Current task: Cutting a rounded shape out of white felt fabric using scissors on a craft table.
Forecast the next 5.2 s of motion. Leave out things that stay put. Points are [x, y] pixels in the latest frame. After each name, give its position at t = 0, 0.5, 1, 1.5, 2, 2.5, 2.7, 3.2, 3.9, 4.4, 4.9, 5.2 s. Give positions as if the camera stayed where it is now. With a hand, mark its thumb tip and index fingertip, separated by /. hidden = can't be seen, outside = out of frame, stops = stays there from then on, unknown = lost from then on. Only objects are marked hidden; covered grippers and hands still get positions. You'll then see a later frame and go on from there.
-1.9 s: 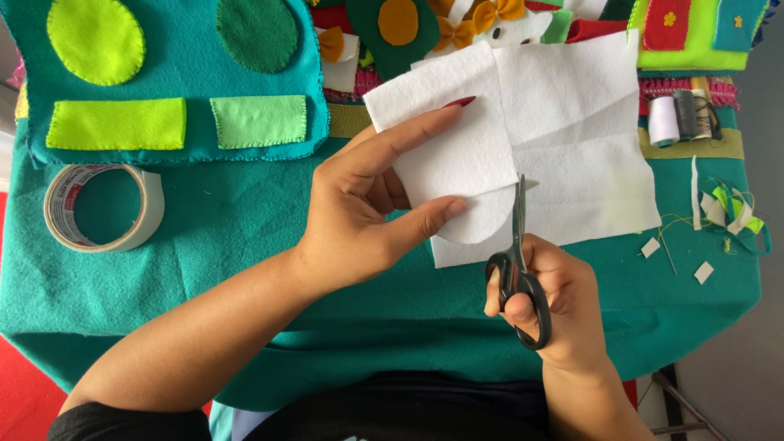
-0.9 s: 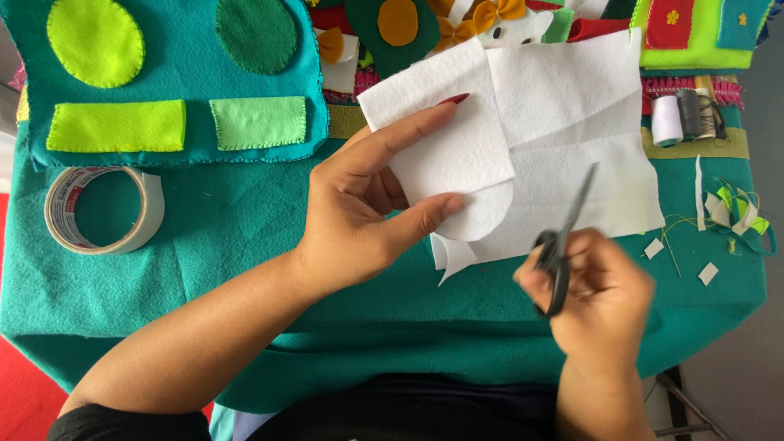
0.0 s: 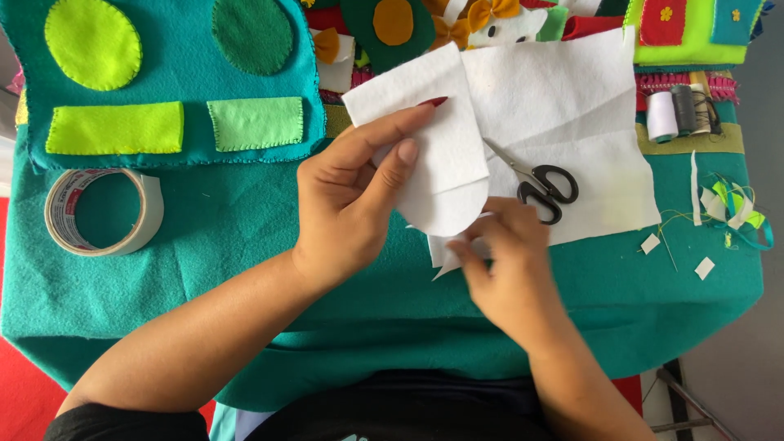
folded white felt piece with rounded end: [429, 140] [445, 145] [478, 162] [470, 192] [466, 190] [472, 194] [474, 194] [486, 182] [479, 138] [490, 208] [483, 230] [484, 224]
white felt offcut: [448, 254] [710, 217] stops
left hand: [412, 150]/[418, 103] [426, 165]/[428, 121] [462, 214]/[462, 170] [454, 162]/[478, 184] [437, 156]/[461, 161] [450, 165]/[476, 171] [452, 166]/[476, 178] [453, 201]/[468, 171] [457, 191]/[466, 154] [464, 240]/[492, 217] [456, 244]/[472, 245] [453, 230]/[484, 222]

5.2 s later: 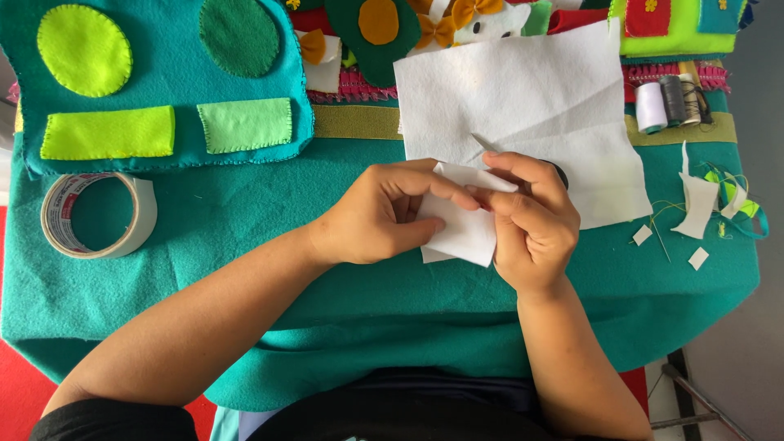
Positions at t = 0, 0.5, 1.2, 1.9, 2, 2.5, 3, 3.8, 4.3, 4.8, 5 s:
folded white felt piece with rounded end: [466, 214] [469, 206] [489, 200] [458, 198] [459, 196] [454, 200] [452, 193] [447, 194] [449, 191] stops
left hand: [436, 222]/[465, 212] [436, 217]/[461, 207] [433, 234]/[436, 189] [432, 178]/[439, 142] [431, 181]/[448, 144] [429, 168]/[450, 162] [423, 166]/[444, 165] [420, 173]/[448, 159] [422, 166]/[448, 163] [439, 179]/[454, 164] [435, 180]/[452, 156]
right hand: [498, 180]/[472, 194] [499, 184]/[497, 178] [519, 164]/[515, 166] [486, 186]/[515, 163] [490, 184]/[518, 173] [476, 187]/[484, 171] [476, 187]/[484, 184] [467, 187]/[477, 187] [467, 184]/[472, 187] [476, 181]/[485, 173] [482, 178]/[481, 190]

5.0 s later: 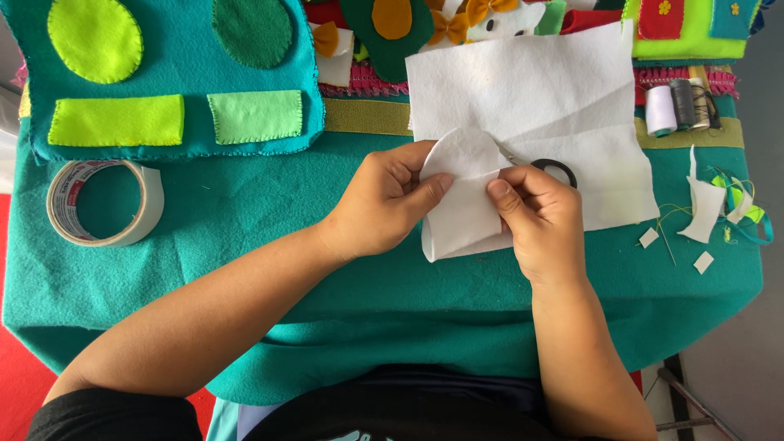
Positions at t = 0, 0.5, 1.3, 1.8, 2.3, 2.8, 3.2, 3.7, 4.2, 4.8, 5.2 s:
folded white felt piece with rounded end: [464, 191] [482, 180] [484, 167] [468, 148] [488, 175] [472, 161] [489, 201] [497, 263] [498, 267] [502, 282] [501, 287]
large white felt sheet: [530, 136] [530, 136] [530, 136] [530, 136] [530, 136] [530, 136] [530, 136] [530, 136] [505, 144] [556, 180] [537, 175]
left hand: [446, 178]/[464, 153] [454, 202]/[480, 175] [455, 222]/[483, 161] [442, 208]/[467, 135] [454, 228]/[493, 194] [462, 207]/[483, 183] [465, 247]/[495, 235] [450, 274]/[483, 289] [452, 279]/[483, 293] [457, 303]/[483, 313] [457, 304]/[481, 319]
right hand: [493, 177]/[490, 189] [509, 175]/[511, 175] [471, 212]/[480, 188] [503, 189]/[505, 185] [476, 220]/[487, 214] [547, 189]/[548, 188] [764, 98]/[753, 85] [505, 68]/[492, 28] [527, 72]/[501, 79] [553, 245]/[544, 237] [554, 211]/[552, 198]

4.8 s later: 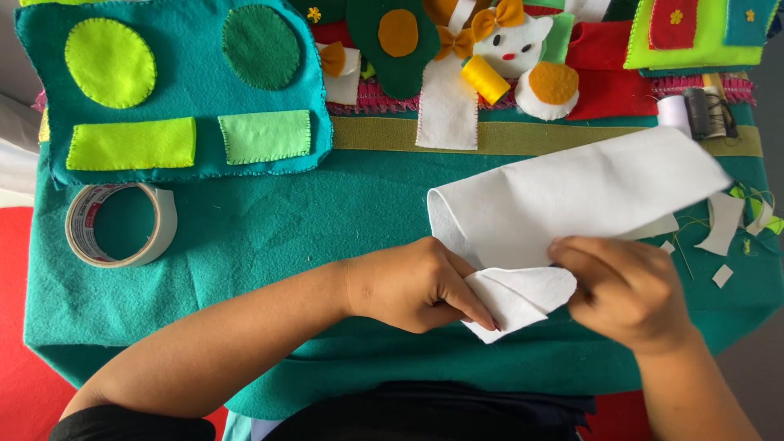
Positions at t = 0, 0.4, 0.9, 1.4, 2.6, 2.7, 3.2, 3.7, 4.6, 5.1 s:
folded white felt piece with rounded end: [516, 299] [514, 303] [463, 189] [466, 170] [461, 170] stops
large white felt sheet: [570, 196] [550, 192] [568, 163] [544, 153] stops
left hand: [470, 320]/[496, 331] [470, 321]/[494, 336] [463, 228]/[478, 209] [464, 222]/[483, 206] [462, 224]/[479, 207] [460, 224]/[477, 207] [461, 223]/[477, 204] stops
right hand: [567, 259]/[558, 251] [568, 225]/[565, 212] [620, 176]/[630, 144] [777, 125]/[770, 125] [730, 137]/[752, 137] [726, 136]/[751, 138] [735, 132]/[738, 128] [735, 147]/[737, 136] [738, 155]/[754, 170] [763, 152]/[775, 151]

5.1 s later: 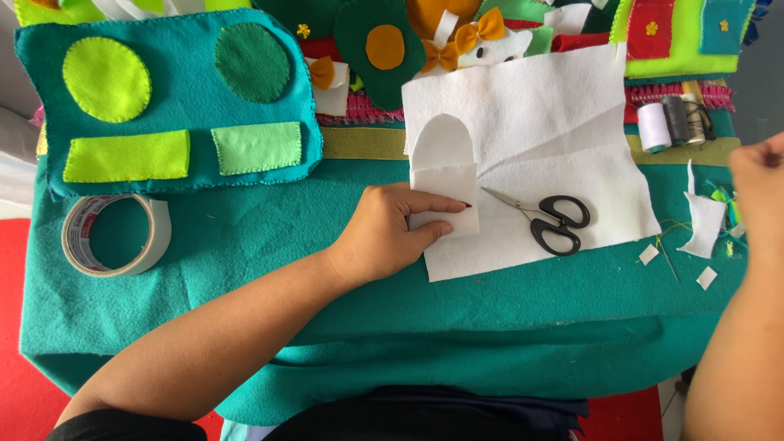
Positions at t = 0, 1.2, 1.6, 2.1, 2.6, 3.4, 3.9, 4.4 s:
folded white felt piece with rounded end: [443, 176] [439, 172] [455, 161] [483, 204] [489, 205] [475, 206] [464, 230] [465, 217]
left hand: [448, 225]/[462, 206] [442, 220]/[458, 182] [439, 225]/[473, 179] [449, 240]/[492, 213] [447, 237]/[484, 223] [444, 252]/[480, 228] [447, 262]/[483, 241] [444, 263]/[484, 235]
right hand: [746, 156]/[757, 154] [483, 213]/[465, 226] [504, 212]/[489, 215] [513, 210]/[505, 209] [514, 210]/[493, 216] [508, 206]/[495, 215] [496, 211]/[491, 221] [508, 210]/[505, 199]

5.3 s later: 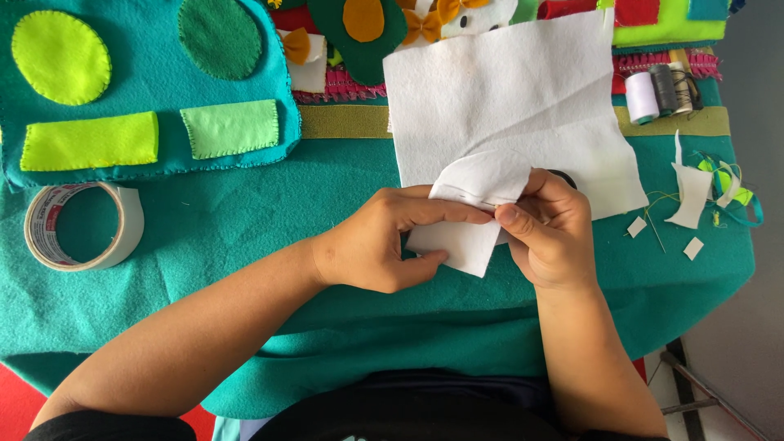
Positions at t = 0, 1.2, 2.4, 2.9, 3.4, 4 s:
folded white felt piece with rounded end: [472, 208] [465, 226] [452, 211] [455, 211] [457, 213] [442, 175]
left hand: [435, 254]/[482, 218] [443, 255]/[482, 225] [427, 246]/[439, 226] [428, 196]/[444, 165] [426, 196]/[446, 179] [428, 173]/[427, 141]
right hand: [499, 208]/[507, 197] [498, 213]/[480, 179] [472, 223]/[450, 202] [538, 187]/[511, 177] [496, 193]/[504, 178] [504, 201]/[490, 198]

